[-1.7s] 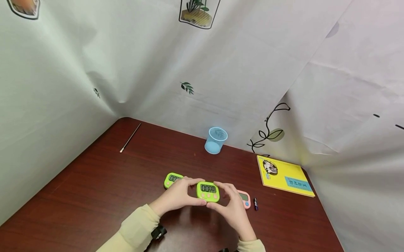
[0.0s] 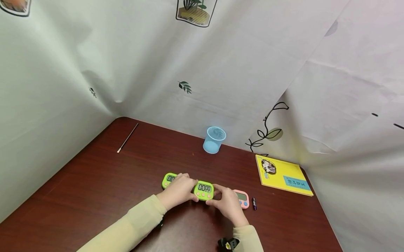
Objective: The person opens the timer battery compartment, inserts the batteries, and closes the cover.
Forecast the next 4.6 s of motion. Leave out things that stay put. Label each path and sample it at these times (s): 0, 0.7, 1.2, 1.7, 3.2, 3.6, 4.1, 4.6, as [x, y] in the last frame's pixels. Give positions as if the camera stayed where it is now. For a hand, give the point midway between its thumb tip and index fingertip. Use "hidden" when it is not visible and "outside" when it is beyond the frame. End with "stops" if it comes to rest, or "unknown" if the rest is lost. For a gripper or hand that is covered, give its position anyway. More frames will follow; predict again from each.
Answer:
left hand: [195, 194] [192, 199] [192, 200] [202, 190] [232, 207] [233, 205] [233, 204] [231, 200]
right hand: [206, 196] [205, 195] [205, 196] [213, 196] [243, 204] [241, 206] [242, 204] [244, 198]

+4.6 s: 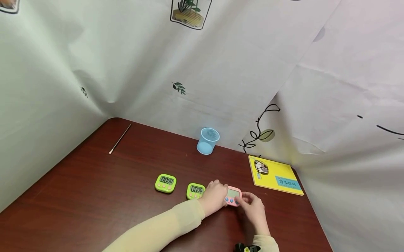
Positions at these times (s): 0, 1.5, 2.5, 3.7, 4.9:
pink digital timer: [233, 196] [226, 195] [224, 195] [217, 190] [215, 197]
left hand: [224, 200] [221, 192] [216, 194] [216, 188] [215, 195]
right hand: [237, 198] [229, 198] [223, 202] [212, 204] [218, 199]

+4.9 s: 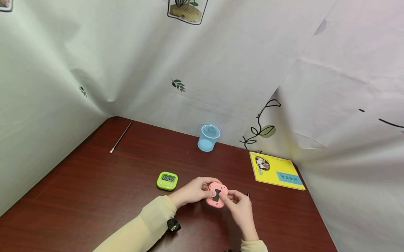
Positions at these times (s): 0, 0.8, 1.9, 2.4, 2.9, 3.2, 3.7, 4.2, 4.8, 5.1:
pink battery cover: [223, 197] [223, 199] [226, 199] [224, 205] [219, 223] stops
right hand: [219, 195] [220, 198] [223, 195] [220, 203] [213, 222] [212, 220] [222, 207] [244, 198] stops

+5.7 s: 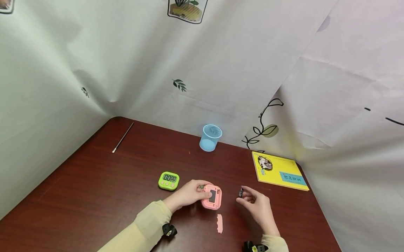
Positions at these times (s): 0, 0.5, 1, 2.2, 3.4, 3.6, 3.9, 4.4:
small dark battery: [241, 193] [223, 197] [218, 200] stops
right hand: [237, 195] [219, 200] [215, 203] [213, 201] [215, 201] [216, 199] [216, 198] [214, 218]

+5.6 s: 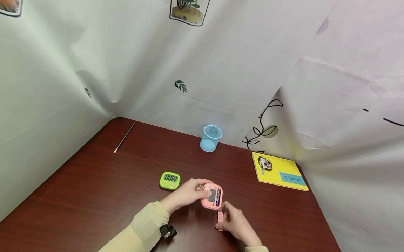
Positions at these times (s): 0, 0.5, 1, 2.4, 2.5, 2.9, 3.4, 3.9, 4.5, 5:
pink digital timer: [212, 196] [212, 196] [212, 197] [213, 202] [213, 202] [213, 202] [213, 202] [214, 202] [216, 203] [218, 202]
pink battery cover: [220, 220] [224, 204] [224, 198] [220, 204] [220, 204] [221, 204] [221, 203] [221, 203] hidden hidden
left hand: [210, 191] [211, 192] [211, 193] [212, 199] [212, 199] [213, 200] [213, 199] [213, 198] [212, 198] [212, 205]
right hand: [215, 223] [220, 202] [220, 196] [216, 204] [216, 206] [216, 206] [217, 205] [218, 204] [218, 203] [214, 206]

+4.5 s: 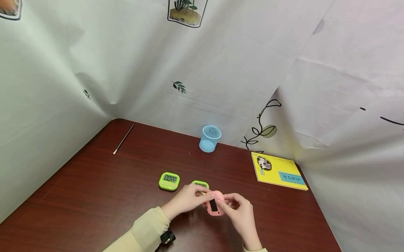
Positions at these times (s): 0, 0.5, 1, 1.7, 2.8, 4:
pink digital timer: [215, 203] [217, 202] [217, 205] [215, 199] [218, 197] [227, 198]
left hand: [211, 198] [211, 205] [211, 206] [212, 201] [215, 199] [220, 205]
right hand: [217, 203] [213, 206] [209, 212] [214, 208] [220, 201] [228, 204]

